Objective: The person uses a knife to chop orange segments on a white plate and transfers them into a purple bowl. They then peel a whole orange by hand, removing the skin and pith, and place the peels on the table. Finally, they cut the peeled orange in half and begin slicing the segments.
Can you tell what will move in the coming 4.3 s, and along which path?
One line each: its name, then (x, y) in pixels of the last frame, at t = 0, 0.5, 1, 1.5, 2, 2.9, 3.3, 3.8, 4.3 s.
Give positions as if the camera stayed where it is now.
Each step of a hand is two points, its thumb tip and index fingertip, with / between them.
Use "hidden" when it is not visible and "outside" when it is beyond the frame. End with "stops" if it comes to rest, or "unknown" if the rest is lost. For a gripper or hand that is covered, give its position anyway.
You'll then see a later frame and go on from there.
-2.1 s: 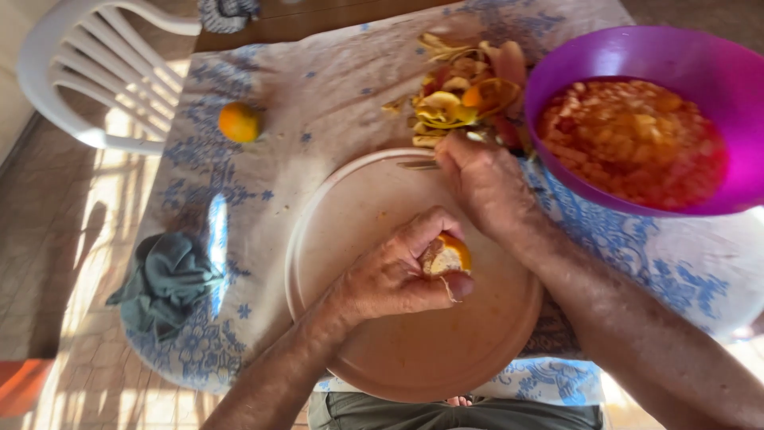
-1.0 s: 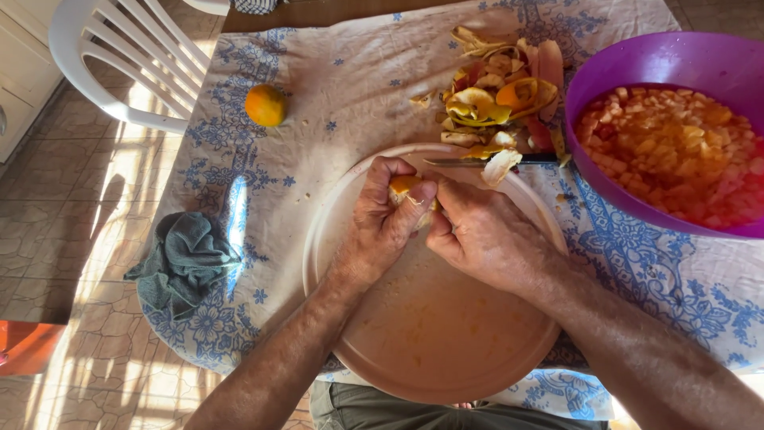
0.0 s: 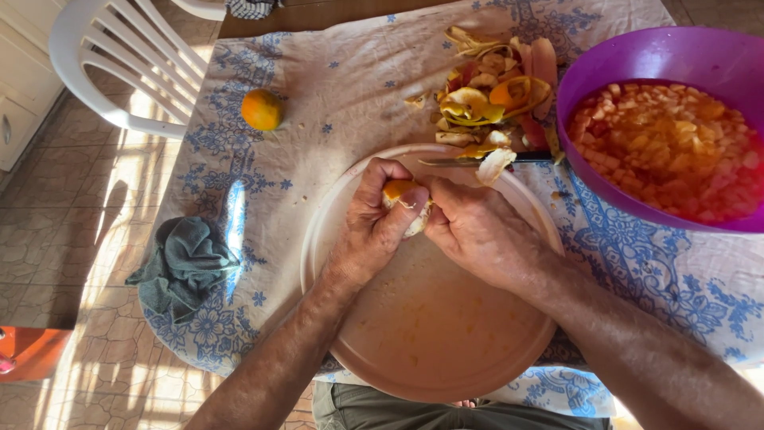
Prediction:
peeled orange: (406, 205) (405, 208) (407, 200) (402, 206) (404, 218) (403, 215) (403, 223) (404, 204) (403, 216)
left hand: (418, 190)/(411, 181) (400, 179)/(406, 176) (430, 187)/(409, 182) (418, 187)/(408, 187) (417, 193)/(415, 198) (425, 230)/(411, 204) (414, 216)/(415, 193) (413, 190)/(417, 171) (420, 207)/(416, 195)
right hand: (431, 206)/(420, 199) (438, 204)/(408, 189) (424, 222)/(410, 178) (426, 217)/(425, 196) (431, 221)/(430, 208) (427, 219)/(433, 221) (443, 196)/(433, 210) (414, 220)/(404, 200) (427, 212)/(425, 214)

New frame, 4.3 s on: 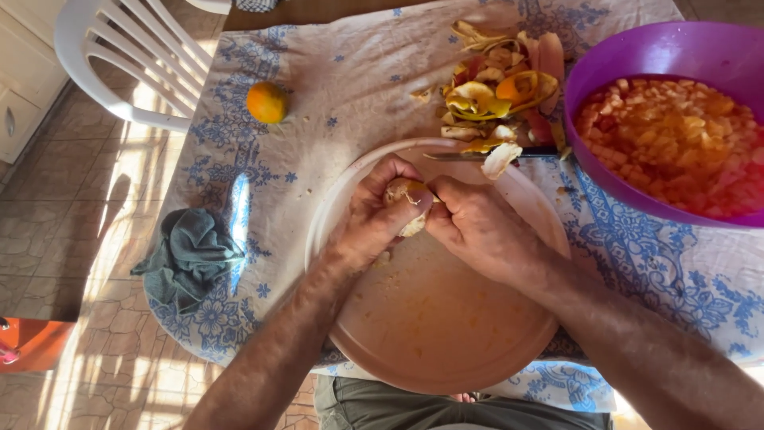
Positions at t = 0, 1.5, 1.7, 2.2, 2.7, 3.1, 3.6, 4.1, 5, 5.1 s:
peeled orange: (408, 207) (421, 194) (416, 200) (421, 202) (425, 215) (416, 201) (421, 204) stops
round cup-shaped piece of orange peel: hidden hidden hidden hidden (465, 166) (481, 85) stops
left hand: (426, 197)/(421, 186) (444, 219)/(417, 159) (436, 221)/(411, 175) (438, 222)/(426, 179) (453, 259)/(442, 190) (437, 230)/(420, 177) (442, 227)/(424, 182) (434, 236)/(421, 192) (444, 230)/(425, 184) (444, 231)/(426, 184)
right hand: (433, 203)/(430, 205) (444, 192)/(443, 179) (436, 202)/(436, 191) (438, 196)/(443, 194) (475, 158)/(478, 159) (493, 114)/(511, 100) (423, 221)/(426, 203) (437, 213)/(443, 216) (440, 211)/(421, 205) (443, 212)/(427, 208)

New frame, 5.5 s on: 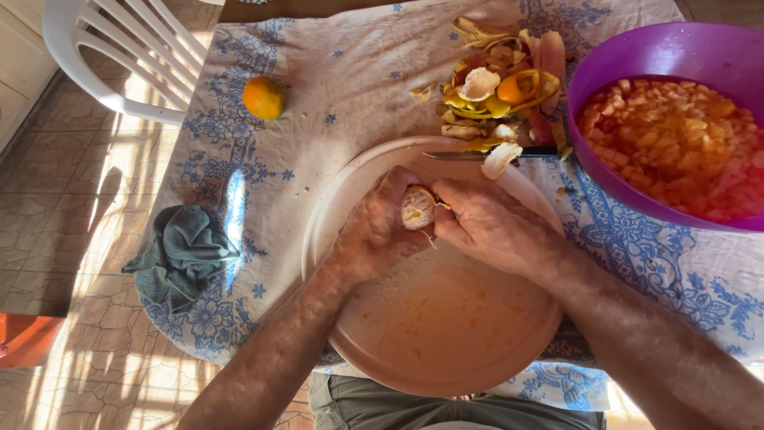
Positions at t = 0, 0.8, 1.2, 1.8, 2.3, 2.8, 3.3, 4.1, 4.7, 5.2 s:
left hand: (440, 230)/(425, 184) (440, 226)/(430, 175) (420, 230)/(422, 179) (425, 239)/(432, 193) (441, 232)/(439, 179) (444, 222)/(430, 165) (432, 229)/(427, 181) (416, 233)/(428, 185) (420, 231)/(430, 183) (427, 230)/(435, 183)
right hand: (435, 209)/(441, 212) (457, 200)/(440, 201) (434, 206)/(442, 203) (439, 204)/(439, 206) (440, 162)/(422, 193) (435, 187)/(434, 168) (430, 205)/(442, 209) (436, 197)/(441, 204) (432, 201)/(429, 198) (445, 195)/(438, 202)

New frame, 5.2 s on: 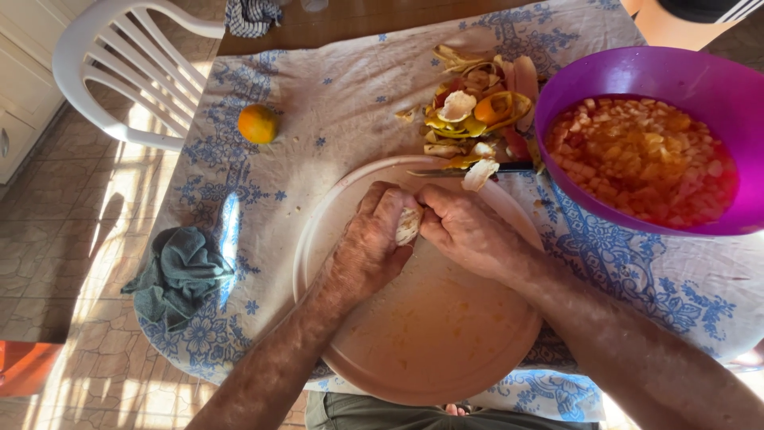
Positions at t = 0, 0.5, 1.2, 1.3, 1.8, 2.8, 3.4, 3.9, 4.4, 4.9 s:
peeled orange: (407, 222) (396, 212) (400, 217) (398, 214) (397, 223) (394, 242) (391, 234) (393, 239) (386, 218) (388, 234)
left hand: (411, 245)/(415, 201) (415, 241)/(400, 191) (423, 245)/(413, 204) (419, 245)/(408, 202) (414, 252)/(406, 213) (400, 268)/(405, 228) (402, 253)/(400, 203) (408, 260)/(409, 222) (391, 206)/(389, 191) (392, 201)/(394, 203)
right hand: (425, 212)/(419, 219) (407, 211)/(401, 209) (432, 216)/(424, 219) (432, 217)/(420, 218) (429, 227)/(420, 235) (425, 243)/(428, 254) (426, 226)/(421, 243) (424, 226)/(412, 237) (412, 221)/(407, 235) (404, 241)/(425, 253)

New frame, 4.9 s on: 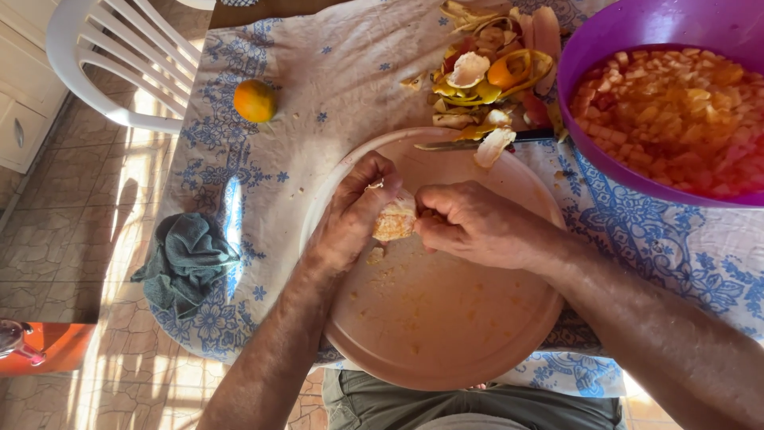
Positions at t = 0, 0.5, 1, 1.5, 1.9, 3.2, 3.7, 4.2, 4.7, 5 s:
peeled orange: (393, 216) (391, 219) (394, 217) (399, 213) (387, 215) (387, 220) (382, 233) (366, 235) (360, 213) (319, 183)
left hand: (395, 180)/(399, 182) (396, 185)/(400, 187) (391, 171)/(396, 188) (407, 185)/(413, 181) (394, 180)/(400, 183) (397, 181)/(405, 190) (392, 193)/(403, 205) (371, 199)/(394, 199) (357, 189)/(358, 189) (306, 151)/(312, 154)
right hand: (409, 224)/(432, 236) (408, 215)/(420, 234) (415, 214)/(422, 232) (429, 198)/(424, 212) (413, 219)/(415, 216) (414, 213)/(416, 216) (413, 227)/(416, 237) (435, 175)/(426, 172) (435, 102)/(434, 74) (365, 267)/(356, 263)

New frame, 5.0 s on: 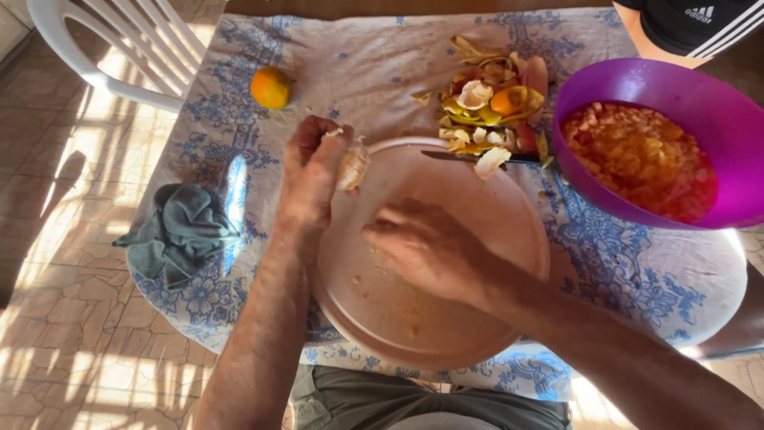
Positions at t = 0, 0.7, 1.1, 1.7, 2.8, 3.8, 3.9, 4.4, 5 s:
peeled orange: (349, 165) (388, 196) (434, 236) (441, 225) (448, 226) (441, 227) stops
black-handled knife: (480, 158) (480, 158) (480, 158) hidden (554, 200) (472, 240) (463, 233) (463, 242) (461, 244)
oblong white strip of orange peel: (491, 162) (491, 162) (491, 162) (491, 162) (534, 155) (552, 162) stops
left hand: (349, 131)/(350, 135) (405, 188)/(408, 175) (447, 271)/(445, 220) (371, 171)/(382, 176) (466, 250)/(431, 208) (447, 248)/(438, 229) (446, 247)/(439, 229) (443, 244)/(435, 223) (438, 243)/(432, 219)
right hand: (384, 246)/(376, 242) (494, 146)/(491, 143) (504, 163)/(500, 144) (492, 189)/(513, 178) (547, 229)/(540, 204) (489, 297)/(473, 250) (481, 284)/(465, 240) (477, 276)/(462, 251) (466, 275)/(463, 269)

